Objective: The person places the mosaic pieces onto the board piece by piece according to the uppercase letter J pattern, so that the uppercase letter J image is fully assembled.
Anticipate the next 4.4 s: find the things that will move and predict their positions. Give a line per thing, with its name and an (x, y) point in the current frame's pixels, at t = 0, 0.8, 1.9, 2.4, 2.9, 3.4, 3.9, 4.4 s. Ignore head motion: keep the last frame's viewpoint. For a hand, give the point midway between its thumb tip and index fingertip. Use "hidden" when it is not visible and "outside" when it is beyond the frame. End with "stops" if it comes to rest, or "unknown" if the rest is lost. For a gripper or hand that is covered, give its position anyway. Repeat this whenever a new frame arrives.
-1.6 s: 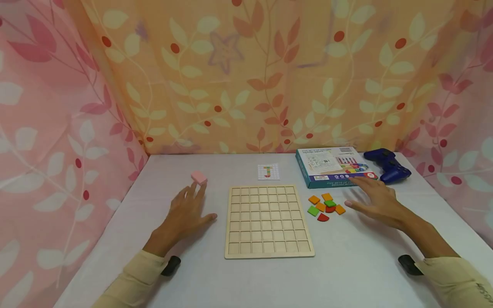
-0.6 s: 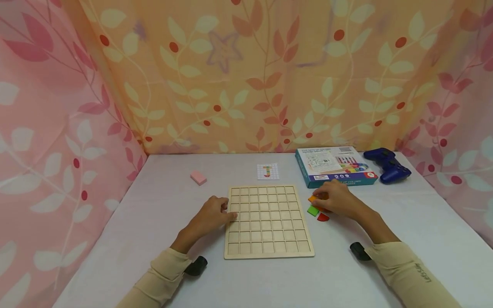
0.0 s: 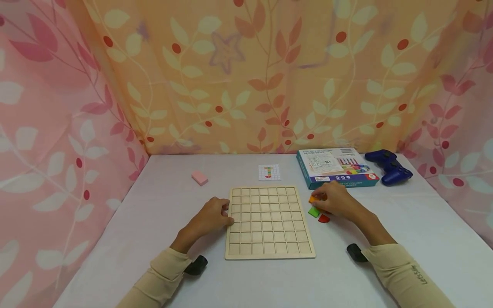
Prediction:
orange square tile: (313, 200) (275, 200) (255, 198) stops
right hand: (311, 202) (273, 201) (253, 201) (255, 200) (281, 198) (311, 197) (324, 199) (330, 199)

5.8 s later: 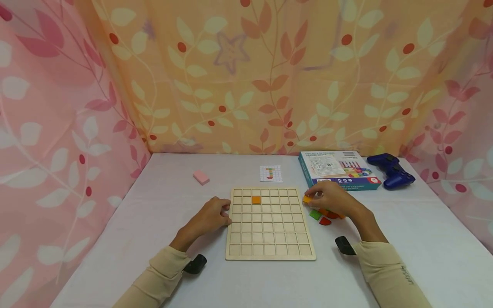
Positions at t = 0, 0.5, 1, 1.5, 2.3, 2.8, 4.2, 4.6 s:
orange square tile: (307, 199) (285, 199) (275, 199) stops
green square tile: hidden hidden hidden hidden hidden (330, 206) (313, 202) (295, 201)
right hand: (306, 201) (284, 200) (274, 200) (274, 201) (302, 201) (324, 205) (311, 205) (293, 202)

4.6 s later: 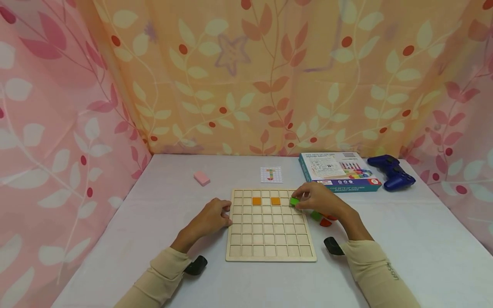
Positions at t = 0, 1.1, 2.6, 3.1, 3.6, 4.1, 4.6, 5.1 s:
green square tile: (295, 202) (266, 200) stops
orange square tile: hidden hidden hidden (324, 211) (325, 211) (321, 209) (302, 206) (282, 207)
right hand: (293, 203) (264, 203) (305, 208) (320, 212) (323, 214) (319, 213) (300, 208) (279, 208)

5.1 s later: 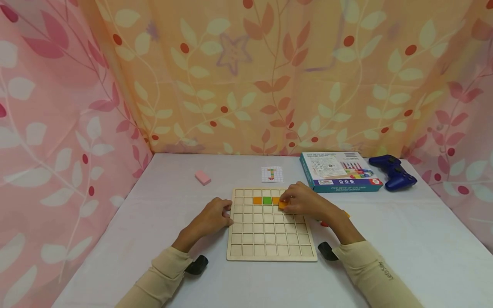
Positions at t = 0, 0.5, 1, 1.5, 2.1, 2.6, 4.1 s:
orange square tile: (283, 206) (269, 207) stops
green square tile: (317, 216) (317, 216) (317, 216) (317, 216) (317, 216) (317, 216) (303, 208)
right hand: (280, 208) (267, 209) (266, 211) (269, 211) (294, 206) (309, 206) (301, 210)

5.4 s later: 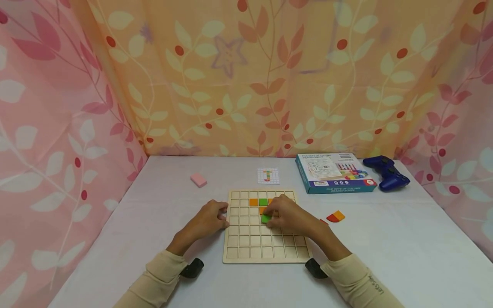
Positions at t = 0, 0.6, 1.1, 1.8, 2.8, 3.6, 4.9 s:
orange square tile: (339, 216) (339, 216) (339, 216) (339, 216) (339, 215) (346, 216) (286, 216)
right hand: (263, 222) (263, 222) (263, 221) (279, 209) (332, 217) (343, 220) (283, 220)

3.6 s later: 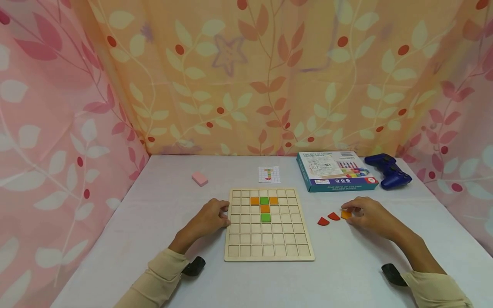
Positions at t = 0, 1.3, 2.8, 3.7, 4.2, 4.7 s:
orange square tile: (347, 215) (287, 214) (267, 228) stops
right hand: (344, 218) (284, 218) (271, 227) (322, 212) (330, 214) (326, 214)

